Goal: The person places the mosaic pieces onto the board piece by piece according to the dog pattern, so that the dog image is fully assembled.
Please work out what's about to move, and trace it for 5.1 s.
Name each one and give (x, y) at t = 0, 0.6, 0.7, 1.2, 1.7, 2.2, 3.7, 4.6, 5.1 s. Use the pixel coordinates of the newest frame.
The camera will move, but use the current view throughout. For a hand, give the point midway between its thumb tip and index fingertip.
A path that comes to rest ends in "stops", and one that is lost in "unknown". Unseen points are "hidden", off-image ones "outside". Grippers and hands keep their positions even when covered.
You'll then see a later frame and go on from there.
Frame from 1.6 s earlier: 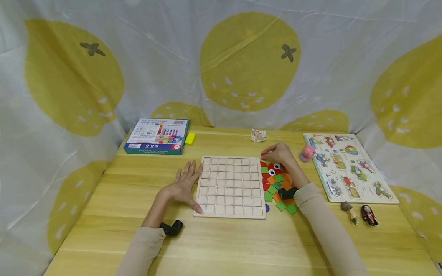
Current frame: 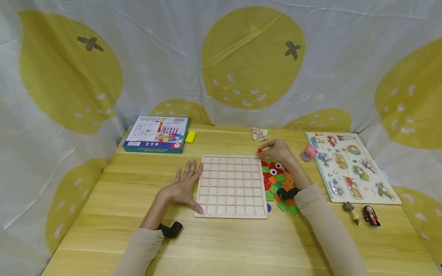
red quarter-circle tile: (260, 152) (231, 159) stops
orange square tile: hidden hidden hidden hidden (289, 176) (289, 176) (250, 163) (223, 160) (223, 160)
right hand: (253, 153) (225, 160) (226, 160) (230, 159) (276, 168) (287, 175) (248, 164) (226, 157) (280, 161)

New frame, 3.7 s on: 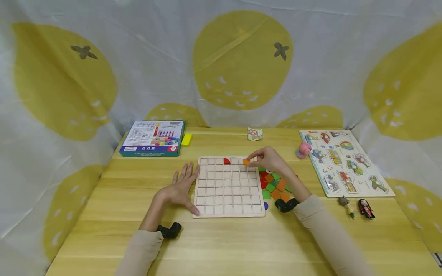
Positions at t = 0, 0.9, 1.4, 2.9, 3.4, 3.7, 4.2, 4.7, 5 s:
orange square tile: (246, 163) (219, 161) stops
red quarter-circle tile: (281, 162) (281, 162) (281, 162) (271, 157) (222, 161) (211, 161) stops
right hand: (243, 163) (222, 158) (275, 160) (268, 159) (220, 162) (207, 161) (212, 158) (270, 164) (278, 166)

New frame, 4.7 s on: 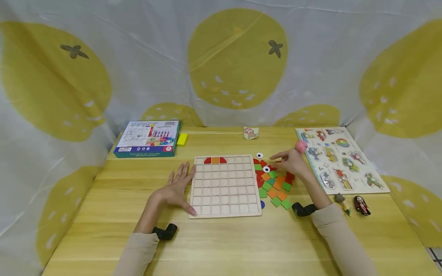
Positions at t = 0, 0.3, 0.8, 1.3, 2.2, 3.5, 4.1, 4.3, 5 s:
red quarter-circle tile: (280, 164) (280, 164) (280, 164) (277, 164) (201, 168) stops
round white eye tile: (260, 155) (260, 155) (260, 155) (260, 155) (260, 155) (259, 153) (256, 152) (233, 157) (206, 166)
right hand: (266, 162) (274, 165) (276, 166) (274, 164) (198, 169) (255, 156) (250, 154) (229, 159) (201, 168)

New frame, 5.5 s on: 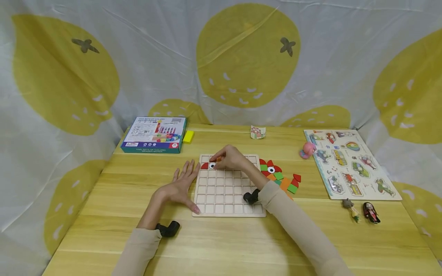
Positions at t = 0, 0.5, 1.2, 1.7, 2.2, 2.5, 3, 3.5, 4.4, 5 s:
red triangle tile: (266, 174) (266, 174) (266, 174) (267, 177) (269, 175) (268, 174) (224, 167) (220, 165) stops
round white eye tile: (271, 169) (271, 169) (271, 169) (271, 169) (271, 169) (271, 169) (271, 169) (271, 169) (274, 164) (275, 161)
right hand: (208, 165) (268, 162) (274, 174) (261, 177) (264, 177) (264, 175) (221, 169) (216, 167) (270, 163) (271, 160)

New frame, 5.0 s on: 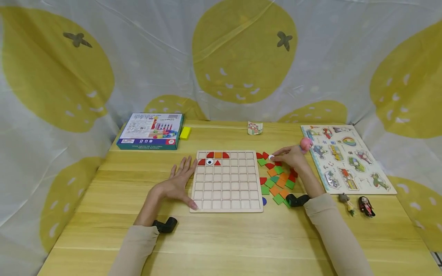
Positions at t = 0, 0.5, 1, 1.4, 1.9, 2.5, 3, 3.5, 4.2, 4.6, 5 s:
round white eye tile: (272, 157) (273, 155) (227, 163) stops
red quarter-circle tile: (277, 163) (277, 163) (277, 163) (277, 163) (277, 163) (276, 161) (275, 160) (241, 159) (233, 162) stops
right hand: (268, 157) (267, 156) (225, 164) (226, 160) (220, 163) (266, 158) (270, 161) (237, 160) (229, 163) (252, 157) (260, 163)

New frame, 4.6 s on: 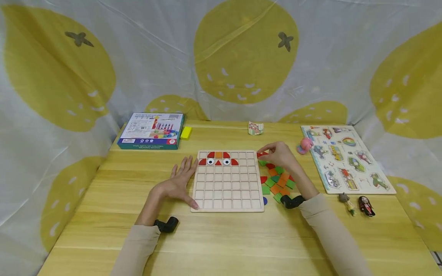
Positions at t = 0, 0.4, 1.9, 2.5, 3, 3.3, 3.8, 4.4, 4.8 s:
green square tile: (262, 162) (262, 162) (249, 160) (202, 169) stops
red quarter-circle tile: (264, 153) (264, 153) (264, 153) (264, 153) (264, 153) (265, 153) (266, 152) (266, 155) (232, 166)
right hand: (253, 157) (261, 163) (245, 162) (200, 171) (198, 169) (232, 157) (261, 153) (264, 156) (230, 167)

